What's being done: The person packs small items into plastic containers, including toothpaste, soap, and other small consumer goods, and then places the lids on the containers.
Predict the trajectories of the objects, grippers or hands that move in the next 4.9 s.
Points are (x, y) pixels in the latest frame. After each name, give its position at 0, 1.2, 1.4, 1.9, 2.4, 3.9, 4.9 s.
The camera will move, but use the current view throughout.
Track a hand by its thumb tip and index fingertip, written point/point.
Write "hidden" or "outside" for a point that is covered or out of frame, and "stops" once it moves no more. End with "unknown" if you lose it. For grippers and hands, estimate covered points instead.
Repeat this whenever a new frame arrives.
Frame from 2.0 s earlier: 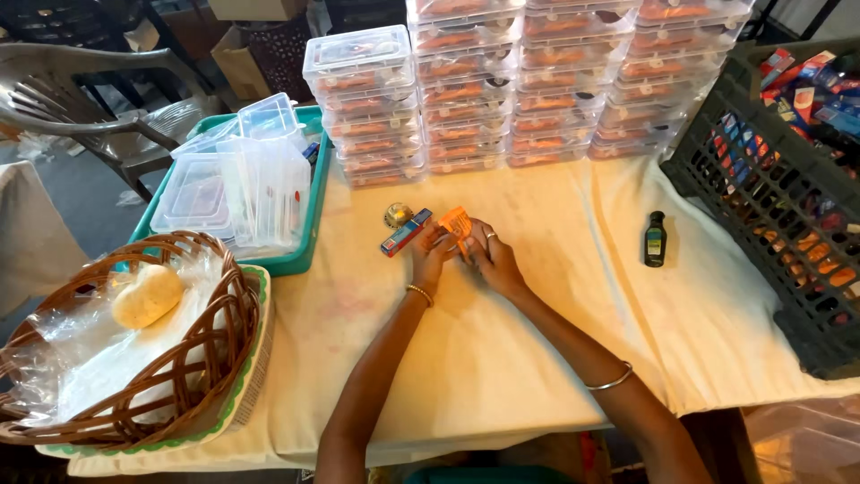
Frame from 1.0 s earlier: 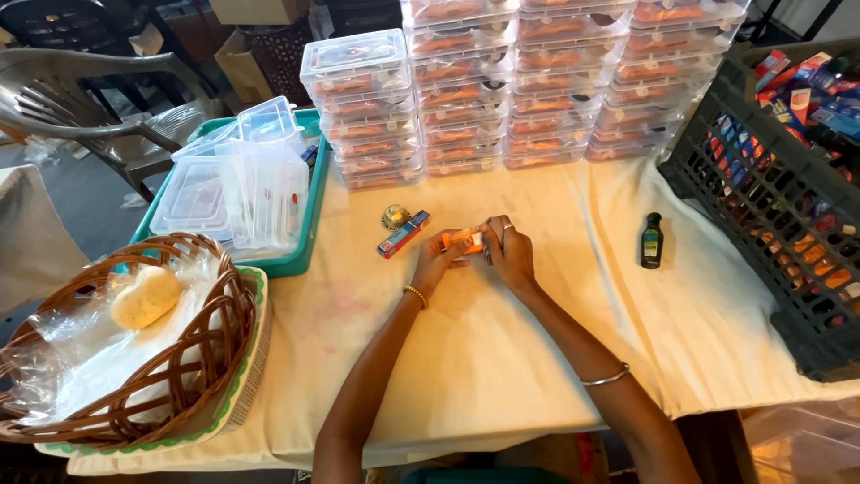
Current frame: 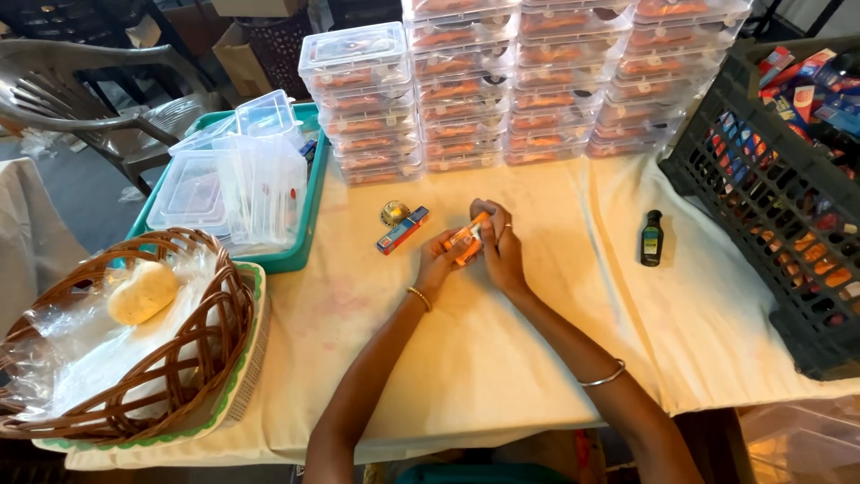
orange soap packet: (468, 239) (470, 229) (457, 222) (460, 219) (475, 238) (445, 217) (458, 254)
small brown cloth: (482, 211) hidden hidden hidden (509, 202) (449, 227) (443, 227)
left hand: (465, 239)/(471, 229) (468, 238)/(476, 234) (456, 229)/(463, 228) (455, 227)/(461, 231) (470, 244)/(477, 234) (407, 216)/(451, 211) (427, 225)/(460, 228)
right hand: (486, 222)/(488, 202) (476, 229)/(479, 222) (464, 240)/(470, 218) (461, 240)/(469, 219) (507, 211)/(522, 190) (449, 247)/(443, 213) (461, 229)/(458, 212)

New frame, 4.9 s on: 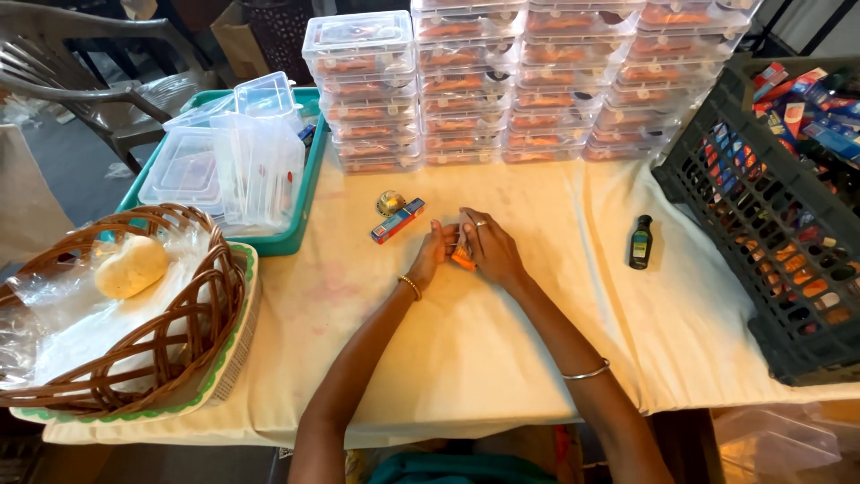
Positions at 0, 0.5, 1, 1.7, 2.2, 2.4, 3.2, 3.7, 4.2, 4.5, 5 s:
orange soap packet: (462, 251) (444, 209) hidden hidden hidden (450, 218) (454, 242) (461, 248) (469, 246) (456, 235) (448, 246)
small brown cloth: (451, 224) (448, 224) (452, 225) (454, 218) (454, 215) (456, 219) hidden hidden (486, 221) (483, 220) (478, 220)
left hand: (433, 220)/(465, 225) (406, 208)/(440, 206) (420, 210)/(464, 209) (407, 210)/(453, 212) (416, 212)/(458, 222) (408, 212)/(456, 216) (473, 253)/(470, 236) (485, 264)/(460, 224) (470, 256)/(471, 223) (450, 231)/(461, 219) (425, 226)/(460, 221)
right hand: (469, 227)/(466, 209) (464, 246)/(449, 212) (443, 245)/(449, 212) (454, 244)/(449, 216) (457, 235)/(453, 206) (459, 237)/(455, 208) (450, 237)/(466, 218) (468, 224)/(478, 220) (486, 214)/(482, 220) (462, 230)/(470, 200) (453, 232)/(451, 204)

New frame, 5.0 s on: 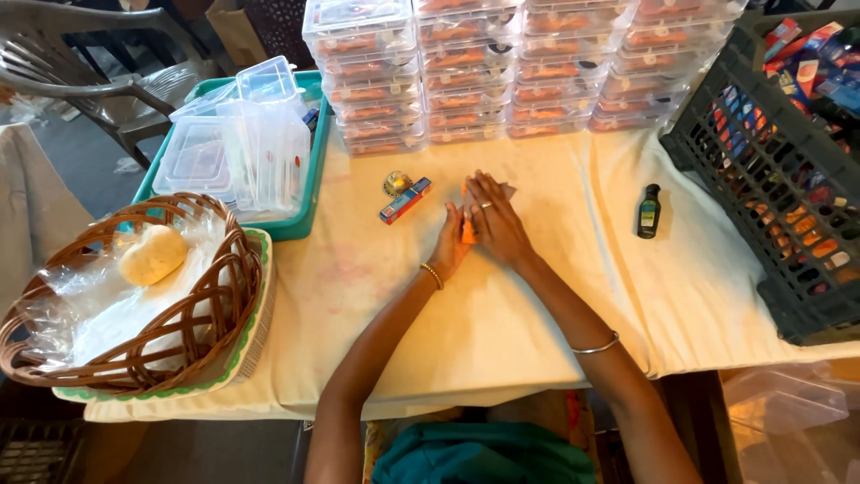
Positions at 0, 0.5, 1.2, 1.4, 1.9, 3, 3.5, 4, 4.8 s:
orange soap packet: (468, 222) (453, 206) (460, 222) (465, 221) (470, 193) (467, 220) (441, 206) (441, 207) (420, 214)
small dark green bottle: (648, 212) (648, 212) (648, 212) (648, 212) (648, 212) (648, 212) (648, 212) (568, 221) (464, 232)
small brown cloth: (499, 192) (495, 194) (486, 190) hidden hidden (498, 202) hidden hidden (474, 197)
left hand: (444, 202)/(479, 196) (408, 195)/(456, 191) (422, 193)/(472, 197) (417, 193)/(475, 197) (413, 195)/(462, 191) (485, 227)/(485, 215) (449, 209)/(448, 182) (456, 217)/(445, 199) (483, 221)/(467, 207)
right hand: (474, 206)/(470, 178) (480, 207)/(476, 190) (463, 209)/(458, 181) (477, 199)/(472, 186) (448, 231)/(444, 200) (494, 194)/(505, 188) (624, 178)/(654, 169) (587, 195)/(593, 178) (499, 191)/(508, 183)

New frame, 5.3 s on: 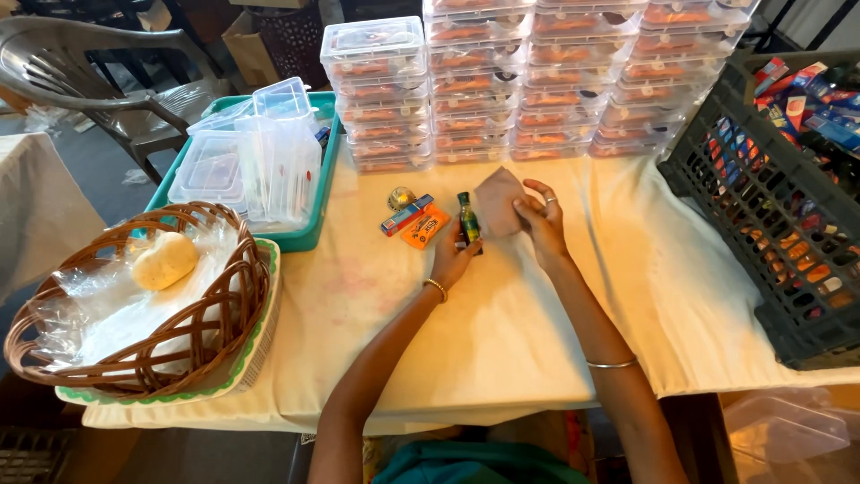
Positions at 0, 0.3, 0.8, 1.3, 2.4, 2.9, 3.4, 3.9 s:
small dark green bottle: (469, 225) (472, 237) (470, 246) (466, 242) (480, 228) (474, 236) (478, 232) (487, 221)
small brown cloth: (500, 203) (487, 211) (481, 238) hidden (496, 228) (492, 235) (495, 232) (485, 218)
left hand: (481, 239)/(472, 217) (473, 228)/(477, 232) (464, 227)/(467, 245) (463, 221)/(474, 241) (462, 233)/(474, 220) (480, 245)/(475, 216) stops
right hand: (518, 201)/(530, 186) (496, 219)/(513, 187) (481, 240)/(483, 218) (481, 237)/(501, 227) (499, 212)/(509, 223) (494, 217)/(508, 224) (496, 219)/(509, 222) (509, 214)/(490, 210)

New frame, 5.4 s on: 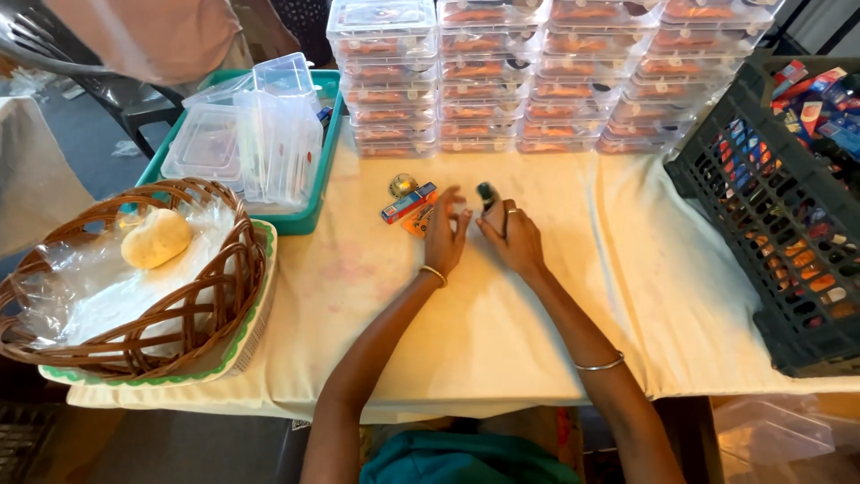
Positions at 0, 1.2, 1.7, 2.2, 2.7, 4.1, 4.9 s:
small dark green bottle: (490, 203) (482, 223) (479, 221) (486, 221) (490, 221) (497, 204) (509, 232)
small brown cloth: (493, 221) (493, 223) (491, 225) (505, 223) (514, 231) (499, 239) hidden
left hand: (468, 208)/(458, 188) (470, 214)/(461, 221) (467, 210)/(461, 218) (461, 207)/(460, 207) (463, 209)/(464, 204) (483, 222)/(475, 210) (479, 221)/(475, 239)
right hand: (482, 216)/(501, 210) (490, 216)/(500, 217) (488, 216)/(500, 218) (478, 231)/(492, 221) (517, 196)/(506, 218) (520, 204)/(497, 214) (481, 233)/(487, 216)

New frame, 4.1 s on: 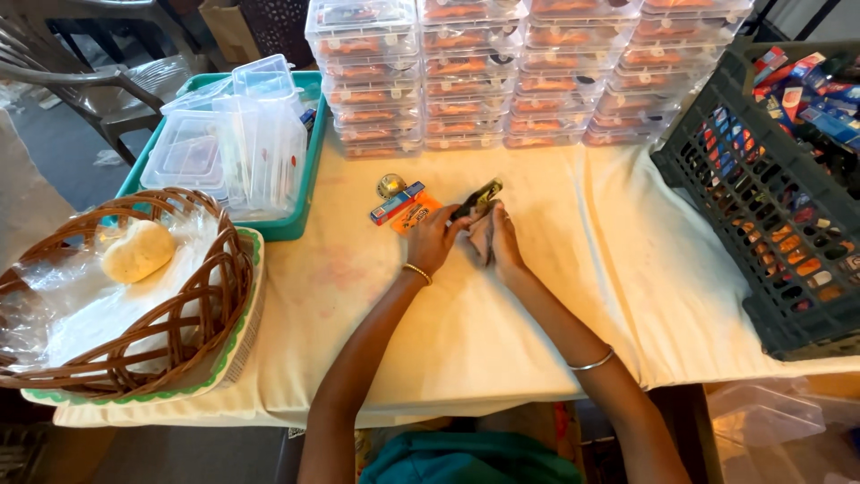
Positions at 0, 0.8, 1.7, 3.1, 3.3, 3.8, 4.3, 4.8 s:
small dark green bottle: (478, 200) (492, 228) (470, 237) (490, 216) (494, 206) (452, 206) (469, 233) (471, 234)
small brown cloth: (482, 235) hidden (480, 237) (508, 201) (515, 201) (478, 218) (477, 229) (484, 224)
left hand: (465, 219)/(457, 207) (461, 218)/(459, 236) (447, 202)/(452, 211) (469, 218)/(465, 206) (482, 230)/(467, 199) (457, 212)/(460, 211) (471, 222)/(476, 250) (466, 216)/(467, 249)
right hand: (501, 199)/(479, 211) (464, 230)/(470, 212) (459, 245)/(467, 250) (512, 188)/(505, 194) (525, 183)/(513, 190) (477, 229)/(479, 208) (468, 239)/(475, 219) (477, 230)/(493, 215)

